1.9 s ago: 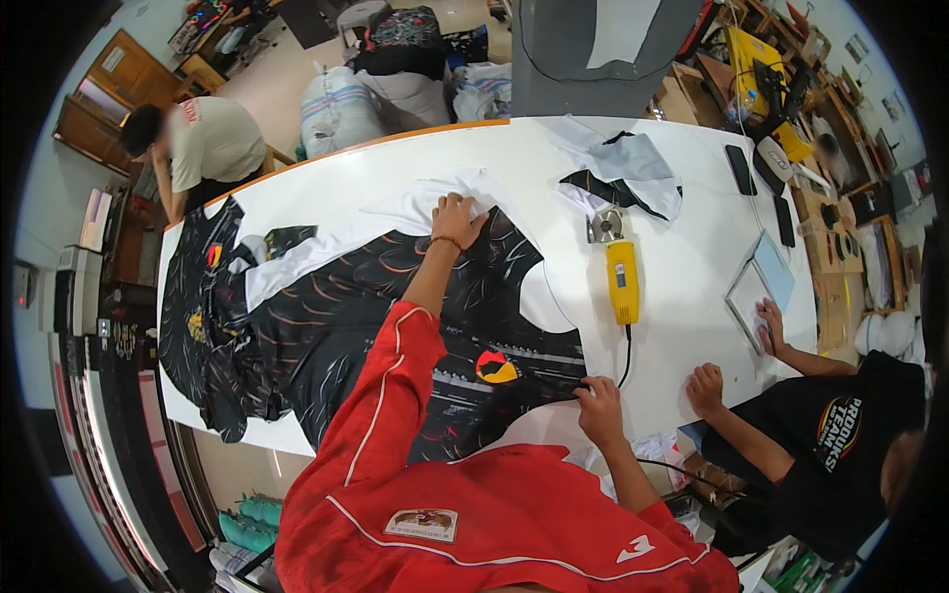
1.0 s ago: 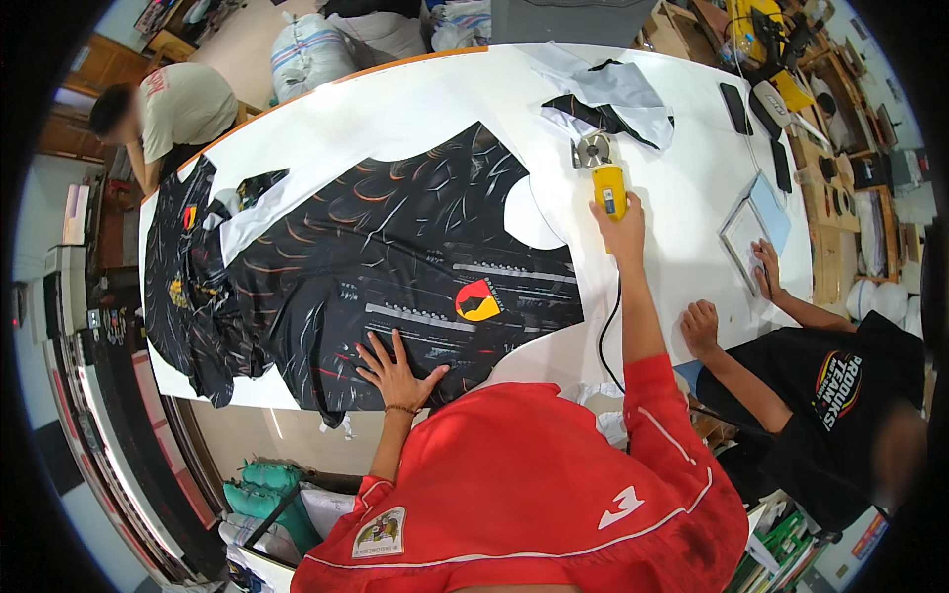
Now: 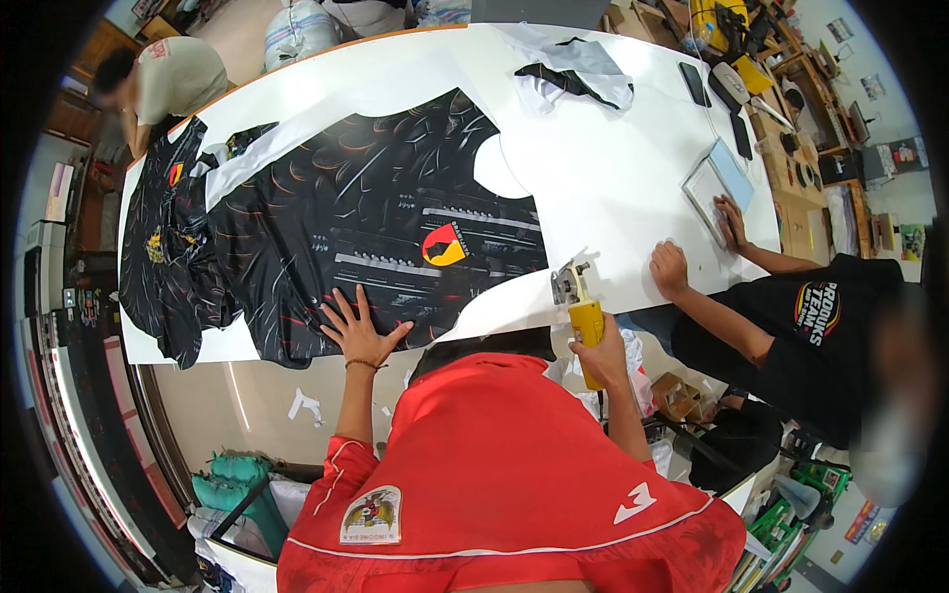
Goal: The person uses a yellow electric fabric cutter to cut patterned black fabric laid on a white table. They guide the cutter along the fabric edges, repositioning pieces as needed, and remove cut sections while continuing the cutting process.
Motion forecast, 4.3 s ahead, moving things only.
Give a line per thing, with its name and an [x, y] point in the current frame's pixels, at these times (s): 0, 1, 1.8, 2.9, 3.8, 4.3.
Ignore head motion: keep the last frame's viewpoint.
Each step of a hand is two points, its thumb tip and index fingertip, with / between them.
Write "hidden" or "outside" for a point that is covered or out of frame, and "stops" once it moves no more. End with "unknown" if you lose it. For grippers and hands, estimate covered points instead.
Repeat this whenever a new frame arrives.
yellow electric fabric cutter: [583, 317] [574, 303] [571, 260] [577, 191] [566, 184] [554, 186]
left hand: [411, 326]/[356, 287] [410, 314]/[376, 289] stops
right hand: [573, 343]/[594, 315] [569, 329]/[591, 305] [567, 289]/[589, 260] [603, 214]/[588, 177] [596, 199]/[571, 168] [583, 205]/[562, 172]

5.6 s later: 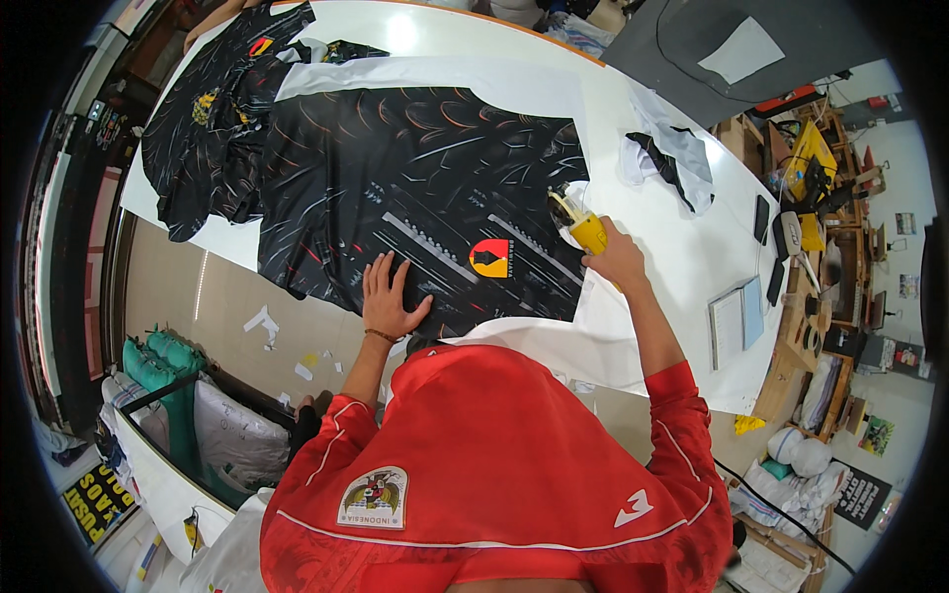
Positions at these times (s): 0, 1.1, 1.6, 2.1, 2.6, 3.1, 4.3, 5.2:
yellow electric fabric cutter: [584, 228] [633, 312] [631, 347] [581, 340] [559, 301] [568, 286] [589, 242] [627, 282]
black patterned jersey panel: [423, 205] [439, 217] [440, 222] [416, 210] [417, 213] [414, 225] stops
left hand: [428, 298]/[407, 261] [467, 344]/[450, 305] [551, 329]/[554, 313] [480, 267]/[476, 264] [469, 282]/[466, 278] [473, 289]/[472, 279] [476, 291]/[473, 278] [456, 291]/[441, 234]
right hand: [587, 263]/[601, 220] [622, 335]/[633, 321] [612, 364]/[626, 354] [564, 358]/[583, 348] [543, 325]/[575, 315] [550, 308]/[580, 301] [567, 253]/[596, 259] [611, 286]/[619, 287]

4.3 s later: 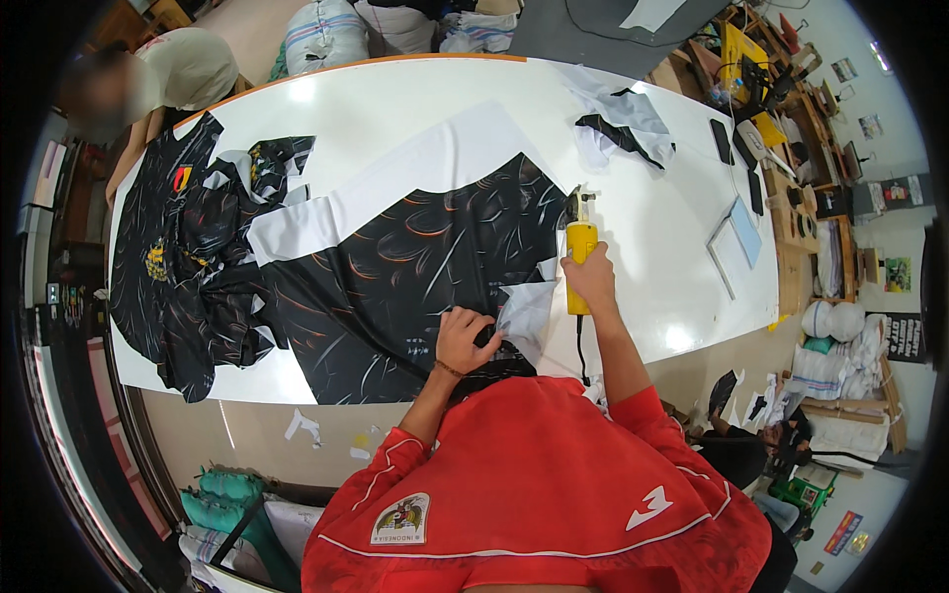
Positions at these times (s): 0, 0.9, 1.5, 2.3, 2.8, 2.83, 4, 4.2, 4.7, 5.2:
yellow electric fabric cutter: [581, 242] [630, 262] [611, 254] [598, 217] [574, 187] [572, 184] [660, 234] [656, 238] [651, 236] [659, 240]
white fabric scrap: hidden [608, 272] [608, 272] [608, 272] [608, 272] [608, 272] [622, 297] [609, 330] hidden hidden
left hand: [501, 333]/[493, 323] [480, 340]/[444, 294] [533, 314]/[521, 277] [533, 316]/[522, 281] [535, 318]/[524, 281] [535, 318]/[524, 282] [613, 327]/[619, 295] [593, 335]/[600, 331] [362, 429]/[348, 418] [536, 327]/[530, 310]
right hand: [566, 261]/[594, 254] [615, 271]/[622, 267] [608, 277]/[620, 250] [603, 242]/[608, 210] [582, 212]/[584, 178] [580, 210]/[582, 177] [656, 251]/[654, 236] [652, 252]/[651, 242] [643, 244]/[658, 237] [556, 286]/[545, 245]

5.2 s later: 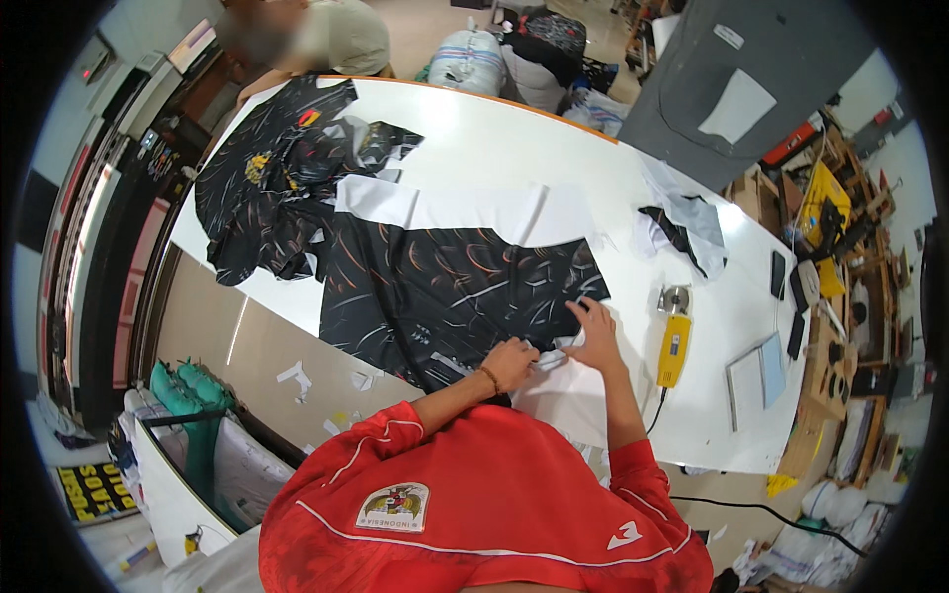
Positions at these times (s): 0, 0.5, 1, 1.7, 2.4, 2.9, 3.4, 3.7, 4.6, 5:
black patterned jersey panel: [452, 294] [429, 296] [517, 238] [518, 100] [482, 200] [474, 244] [473, 255] [473, 273] [457, 267] [462, 258]
left hand: [533, 374]/[535, 356] [476, 368]/[474, 361] [297, 146]/[300, 117] [365, 15]/outside [374, 297]/[391, 285] [419, 354]/[415, 326] [503, 288]/[499, 275] [556, 205]/[551, 199] [452, 281]/[443, 255] [483, 367]/[473, 326]
right hand: [568, 347]/[572, 305] [583, 318]/[578, 312] [740, 218]/[740, 188] [743, 99]/[729, 71] [604, 332]/[602, 315] [599, 367]/[597, 354] [583, 377]/[602, 361] [581, 379]/[599, 367] [626, 370]/[659, 368] [654, 350]/[666, 350]

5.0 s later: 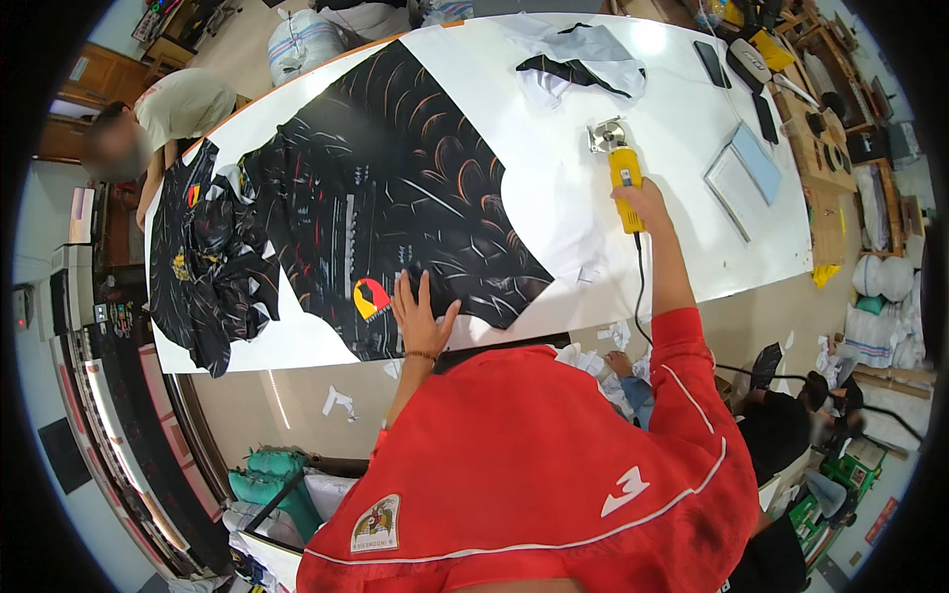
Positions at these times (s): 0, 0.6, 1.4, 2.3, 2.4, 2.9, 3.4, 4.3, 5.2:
yellow electric fabric cutter: [623, 172] [616, 308] [591, 309] [567, 285] [566, 283] [543, 250] [529, 226] [552, 208] [534, 278]
left hand: [454, 305]/[421, 275] [424, 325]/[384, 308] [358, 311]/[333, 309] [360, 317]/[339, 317] [361, 317]/[339, 317] [361, 314]/[340, 315] [362, 316]/[342, 317] [367, 317]/[338, 313] [393, 316]/[369, 306]
right hand: [615, 197]/[630, 191] [610, 330]/[626, 309] [601, 327]/[615, 302] [582, 307]/[598, 280] [581, 305]/[597, 278] [558, 275]/[577, 251] [536, 250]/[564, 233] [554, 227]/[569, 215] [546, 304]/[570, 279]

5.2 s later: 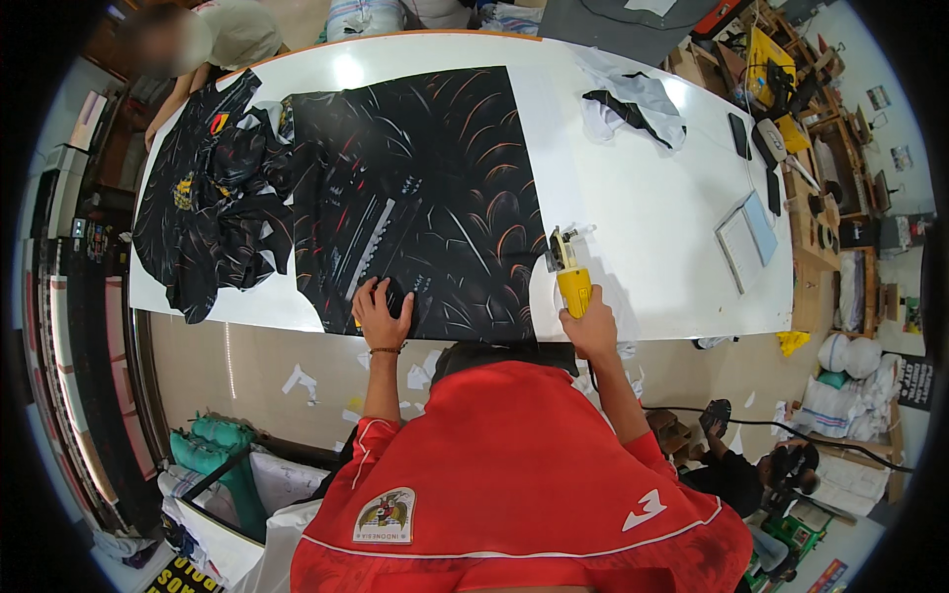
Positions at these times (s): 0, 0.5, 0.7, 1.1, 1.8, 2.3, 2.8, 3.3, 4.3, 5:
yellow electric fabric cutter: [571, 283] [572, 265] [570, 251] [564, 208] [546, 120] [531, 77] [578, 213] [603, 285] [614, 220] [603, 219]
black patterned jersey panel: [423, 208] [420, 208] [420, 209] [419, 210] [418, 208] [415, 209] [421, 199] [411, 207] [292, 123] [216, 184]
left hand: [408, 296]/[386, 280] [408, 297]/[387, 282] [409, 298]/[388, 284] [408, 299]/[387, 285] [411, 305]/[388, 291] [409, 307]/[387, 293] [406, 298]/[385, 285] [401, 281]/[373, 263] [218, 98]/[221, 104] [390, 230]/[357, 217]
right hand: [565, 314]/[590, 295] [564, 294]/[588, 278] [564, 278]/[588, 262] [558, 233]/[581, 218] [538, 141]/[562, 128] [523, 96]/[544, 89] [568, 235]/[582, 224] [595, 300]/[597, 299] [599, 234]/[618, 230] [596, 237]/[616, 238]

